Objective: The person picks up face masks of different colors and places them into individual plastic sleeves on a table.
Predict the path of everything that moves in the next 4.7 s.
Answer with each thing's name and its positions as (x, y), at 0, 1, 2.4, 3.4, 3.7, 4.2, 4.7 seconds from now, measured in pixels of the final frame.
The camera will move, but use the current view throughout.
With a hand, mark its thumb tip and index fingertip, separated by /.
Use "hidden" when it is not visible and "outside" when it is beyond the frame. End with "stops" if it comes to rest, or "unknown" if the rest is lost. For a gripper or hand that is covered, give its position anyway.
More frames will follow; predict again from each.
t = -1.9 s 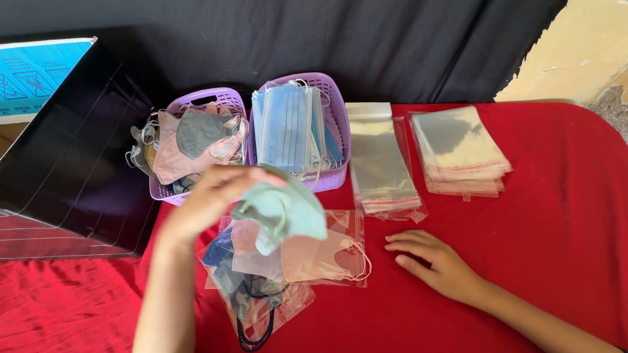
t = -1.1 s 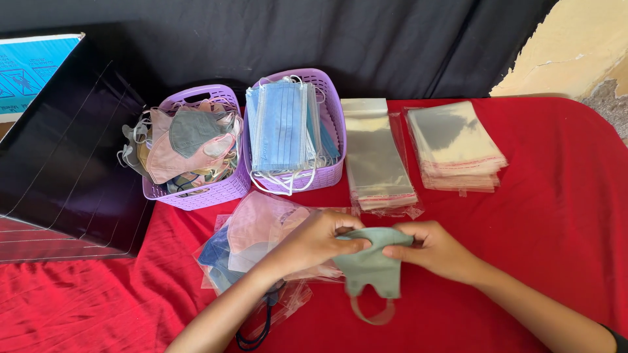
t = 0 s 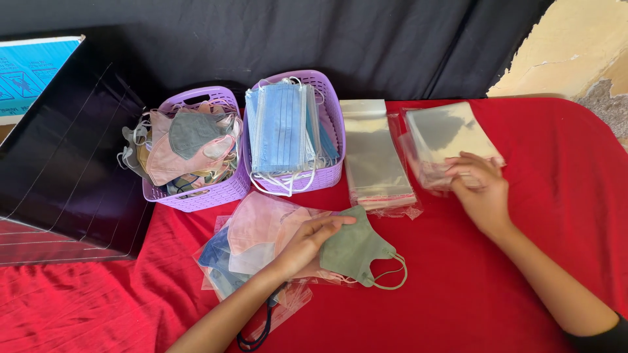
sage green face mask: (355, 247) (357, 235) (382, 249) (410, 209) (418, 199) (404, 212) (397, 227)
clear plastic sleeve: (437, 160) (368, 208) (360, 217) (355, 213) (364, 215) (363, 218) (370, 223)
left hand: (340, 222)/(356, 218) (350, 228)/(355, 213) (352, 227)/(347, 214) (351, 225)/(351, 204) (347, 225)/(350, 206) (345, 223)/(351, 204) (354, 235)/(362, 209)
right hand: (454, 177)/(448, 176) (406, 219)/(393, 204) (395, 245)/(389, 231) (428, 211)/(425, 210) (440, 197)/(435, 195) (418, 205)/(411, 200) (415, 215)/(406, 219)

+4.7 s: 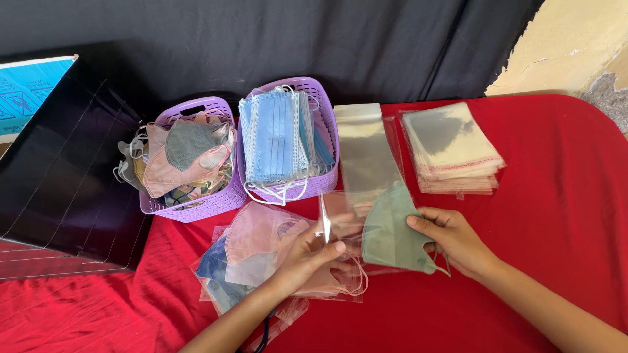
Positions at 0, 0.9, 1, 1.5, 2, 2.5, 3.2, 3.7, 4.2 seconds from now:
sage green face mask: (392, 232) (374, 266) (379, 253) (372, 245) (369, 238) (374, 260) (374, 247) (371, 260) (371, 267)
clear plastic sleeve: (361, 230) (363, 252) (360, 228) (364, 228) (363, 226) (378, 254) (373, 245) (375, 258) (377, 264)
left hand: (344, 244)/(354, 216) (339, 264)/(369, 246) (296, 243)/(361, 215) (361, 259)/(364, 253) (350, 248)/(357, 244) (350, 259)/(354, 228) (353, 257)/(354, 229) (360, 262)/(366, 242) (364, 270)/(371, 241)
right hand: (410, 221)/(401, 225) (392, 261)/(387, 272) (400, 249)/(384, 247) (395, 251)/(384, 250) (390, 258)/(379, 247) (393, 264)/(380, 255) (393, 253)/(387, 256) (390, 262)/(374, 245) (388, 265)/(370, 247)

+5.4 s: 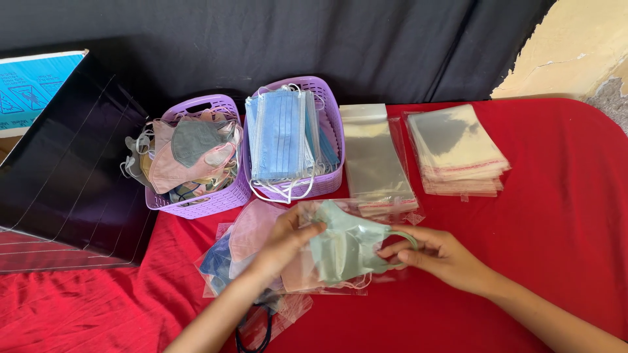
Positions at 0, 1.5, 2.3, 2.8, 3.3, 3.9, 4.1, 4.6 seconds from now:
sage green face mask: (346, 243) (272, 260) stops
gray face mask: (195, 140) (195, 140) (200, 133) (258, 109) (403, 279) (392, 267) (390, 266) (377, 251)
clear plastic sleeve: (351, 242) (277, 259) stops
clear plastic sleeve: hidden hidden hidden hidden (454, 141) (434, 203) (409, 226) (381, 240)
left hand: (326, 227)/(325, 216) (197, 154)/(206, 156) (185, 161)/(164, 150) (234, 147)/(232, 116) (372, 268)/(394, 263) (359, 235)/(384, 245) (360, 233)/(384, 241) (357, 245)/(362, 241)
right hand: (401, 254)/(385, 224) (383, 294)/(366, 252) (382, 290)/(367, 249) (387, 286)/(371, 252) (477, 187)/(469, 163) (460, 200)/(457, 203) (447, 216)/(443, 217) (422, 235)/(416, 205)

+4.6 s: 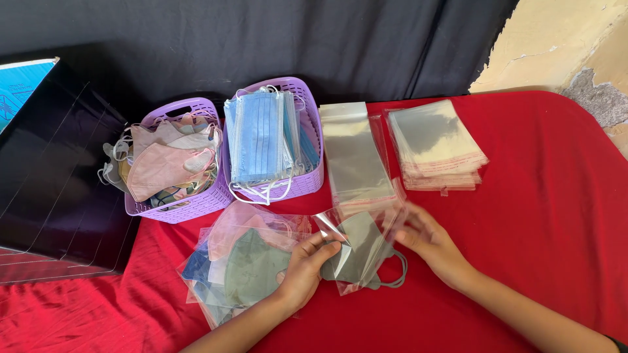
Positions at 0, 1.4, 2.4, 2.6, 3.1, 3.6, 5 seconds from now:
gray face mask: (357, 250) (438, 178) (380, 253) (379, 247) (377, 253) (373, 246) (366, 268)
clear plastic sleeve: (361, 238) (349, 231) (366, 247) (366, 246) (368, 244) (360, 244) (378, 265)
left hand: (338, 245)/(343, 240) (336, 238)/(322, 224) (358, 265)/(344, 221) (345, 251)/(341, 223) (350, 256)/(345, 236) (343, 250)/(335, 233) (350, 260)/(359, 233)
right hand: (399, 232)/(395, 202) (465, 183)/(469, 173) (403, 240)/(389, 232) (404, 243)/(395, 228) (402, 243)/(388, 228) (399, 248)/(391, 231) (387, 262)/(379, 261)

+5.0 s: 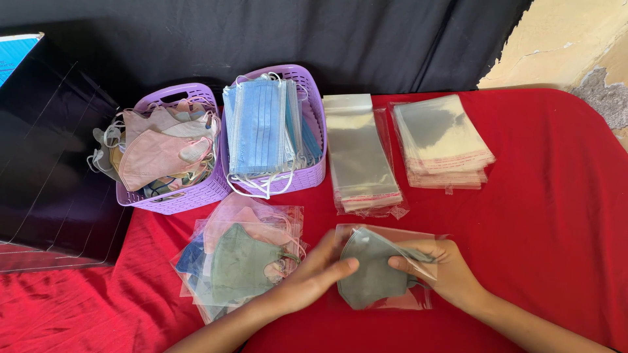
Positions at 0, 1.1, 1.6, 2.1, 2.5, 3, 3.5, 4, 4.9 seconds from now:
gray face mask: (373, 268) (246, 246) stops
pink face mask: (152, 158) (152, 158) (165, 156) (196, 140) (378, 245) (366, 253) (361, 242) (378, 227) (443, 170)
clear plastic sleeve: (388, 267) (255, 249) stops
clear plastic sleeve: hidden hidden hidden hidden (440, 134) (427, 157) (361, 241) (365, 246) (358, 223)
left hand: (357, 260)/(365, 231) (165, 188)/(188, 188) (164, 173)/(124, 166) (182, 156)/(160, 155) (356, 245)/(361, 233) (346, 243)/(363, 239) (354, 242)/(356, 225) (345, 227)/(348, 227) (341, 228)/(331, 208)
right hand: (392, 262)/(383, 260) (389, 256)/(371, 238) (389, 254)/(373, 237) (388, 254)/(371, 237) (455, 196)/(449, 191) (466, 182)/(457, 181) (407, 235)/(404, 209) (399, 235)/(398, 230) (482, 179)/(491, 168)

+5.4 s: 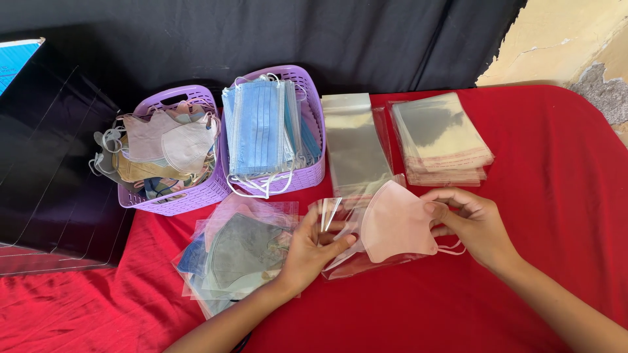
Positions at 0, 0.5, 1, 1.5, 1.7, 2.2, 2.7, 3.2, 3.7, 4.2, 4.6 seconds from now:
pink face mask: (396, 224) (380, 252) (382, 242) (383, 248) (381, 254) (347, 246) (276, 248) stops
pale pinkish-white face mask: (187, 145) (187, 145) (187, 145) (187, 145) (187, 145) (187, 145) (187, 145) (190, 143) (234, 136) (380, 274) (371, 268)
clear plastic sleeve: (368, 230) (377, 250) (379, 242) (384, 246) (398, 254) (353, 253) (286, 258) stops
left hand: (353, 239)/(342, 207) (363, 251)/(359, 222) (356, 243)/(352, 217) (368, 258)/(369, 258) (374, 271)/(380, 249) (330, 230)/(326, 232) (239, 218)/(251, 220) (182, 154)/(169, 159) (227, 154)/(230, 152) (359, 252)/(376, 252) (355, 239)/(372, 242)
right hand: (430, 206)/(422, 204) (407, 240)/(397, 220) (411, 237)/(405, 219) (399, 248)/(396, 223) (396, 251)/(389, 227) (398, 258)/(382, 234) (385, 264)/(366, 236) (384, 263)/(366, 234) (383, 263)/(366, 235) (464, 179)/(456, 157) (465, 177)/(454, 173)

